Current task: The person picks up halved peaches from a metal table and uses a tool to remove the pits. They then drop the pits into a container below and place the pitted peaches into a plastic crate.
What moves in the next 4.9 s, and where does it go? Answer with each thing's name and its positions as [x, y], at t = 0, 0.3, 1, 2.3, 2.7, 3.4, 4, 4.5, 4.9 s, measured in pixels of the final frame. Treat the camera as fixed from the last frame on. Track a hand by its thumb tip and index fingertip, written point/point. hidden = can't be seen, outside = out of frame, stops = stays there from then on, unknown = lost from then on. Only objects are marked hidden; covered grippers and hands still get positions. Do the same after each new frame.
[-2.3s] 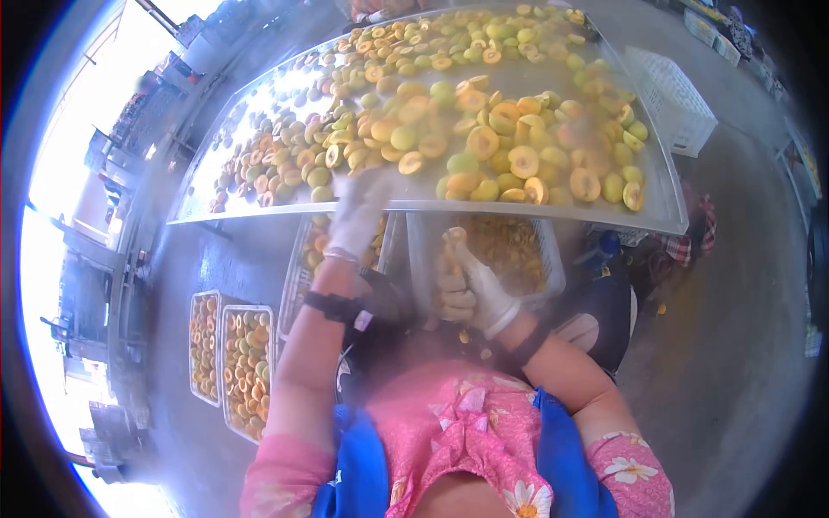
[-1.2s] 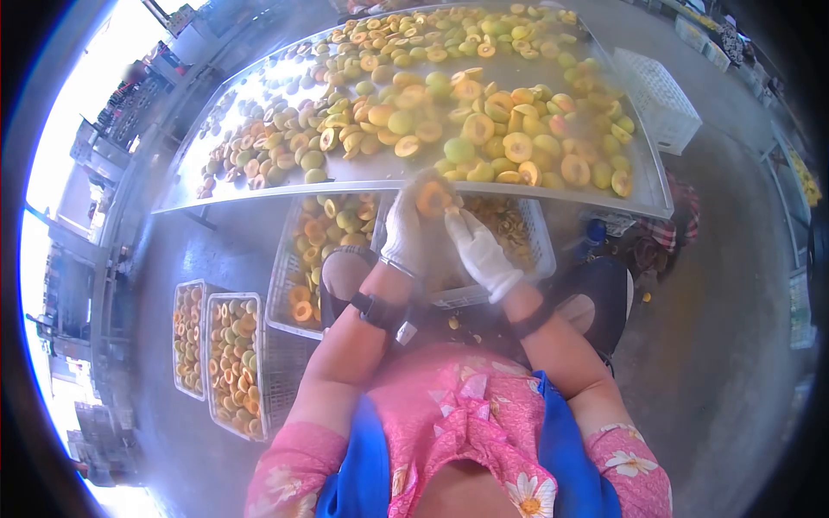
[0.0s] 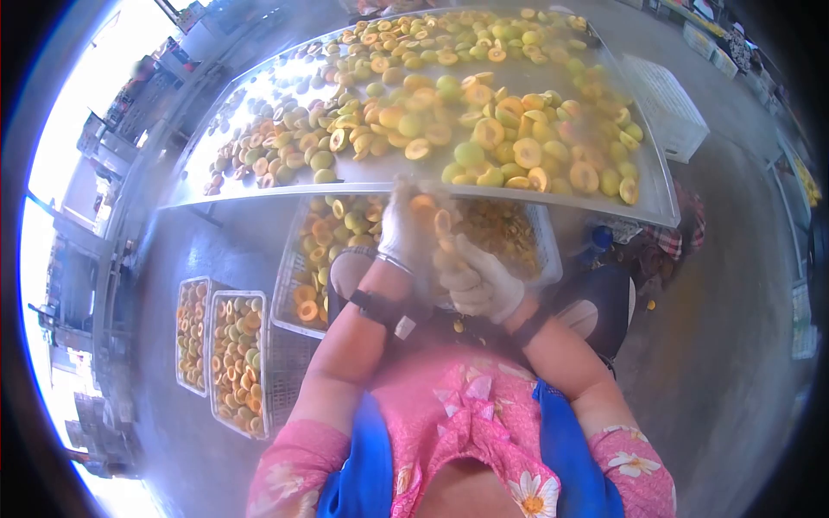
pitting tool with wooden handle: [446, 241] [478, 222] [481, 205] hidden hidden [443, 243] [462, 223] [475, 208] [445, 224]
green-skinned peach half: [469, 154] [469, 154] [469, 154] [439, 215] [433, 225] [382, 216] hidden hidden hidden
yellow peach half: [488, 133] [488, 133] [488, 133] [488, 133] [488, 133] [488, 133] [493, 133] [425, 157] [428, 206]
left hand: [400, 176]/[427, 193] [346, 176]/[345, 179] [458, 142]/[455, 133] [412, 177]/[447, 198] [412, 182]/[446, 213] [360, 185]/[384, 189] [496, 141]/[480, 121] [410, 153]/[423, 148] [407, 193]/[416, 182]
right hand: [461, 235]/[453, 260] [486, 217]/[469, 231] [489, 202]/[471, 220] [448, 228]/[441, 253] [441, 239]/[434, 272] [461, 237]/[450, 264] [490, 207]/[470, 227] [485, 203]/[465, 225] [445, 224]/[442, 239]

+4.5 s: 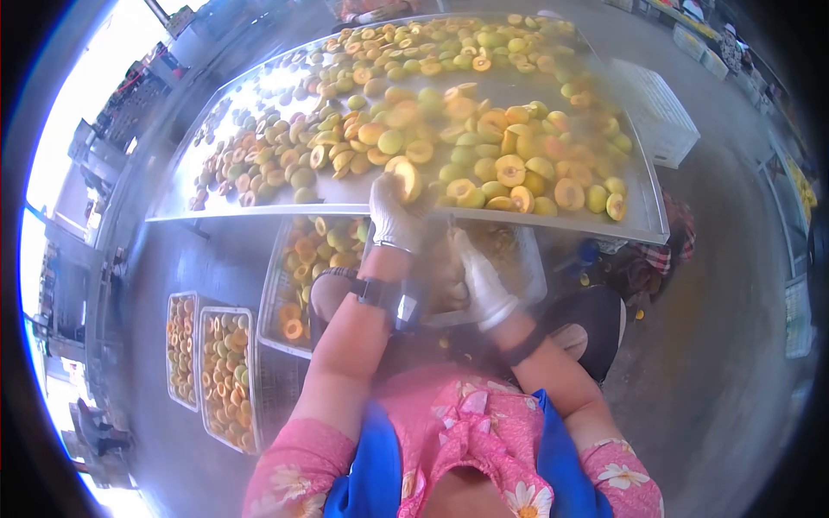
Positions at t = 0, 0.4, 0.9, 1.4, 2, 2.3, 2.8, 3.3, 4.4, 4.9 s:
pitting tool with wooden handle: [453, 236] [422, 253] [407, 252] [402, 268] [417, 262] [424, 260] [436, 255] [444, 242] hidden hidden
yellow peach half: [403, 179] [406, 231] [402, 236] [392, 249] [401, 263] [410, 267] hidden hidden hidden hidden
yellow-green peach half: [391, 141] [391, 141] [391, 141] [391, 141] [391, 141] [391, 141] [391, 141] [391, 141] [422, 229] [425, 235]
left hand: [388, 176]/[402, 170] [385, 218]/[394, 205] [386, 226]/[399, 216] [363, 221]/[391, 222] [381, 225]/[411, 246] [398, 229]/[420, 254] [307, 205]/[308, 203] [415, 170]/[387, 151] [412, 214]/[428, 209] [400, 198]/[431, 219]
right hand: [463, 230]/[443, 254] [422, 253]/[420, 267] [401, 251]/[402, 256] [396, 268]/[400, 284] [400, 279]/[402, 302] [408, 279]/[402, 310] [447, 246]/[429, 266] [450, 230]/[436, 252] [435, 241]/[431, 238] [432, 256]/[416, 264]

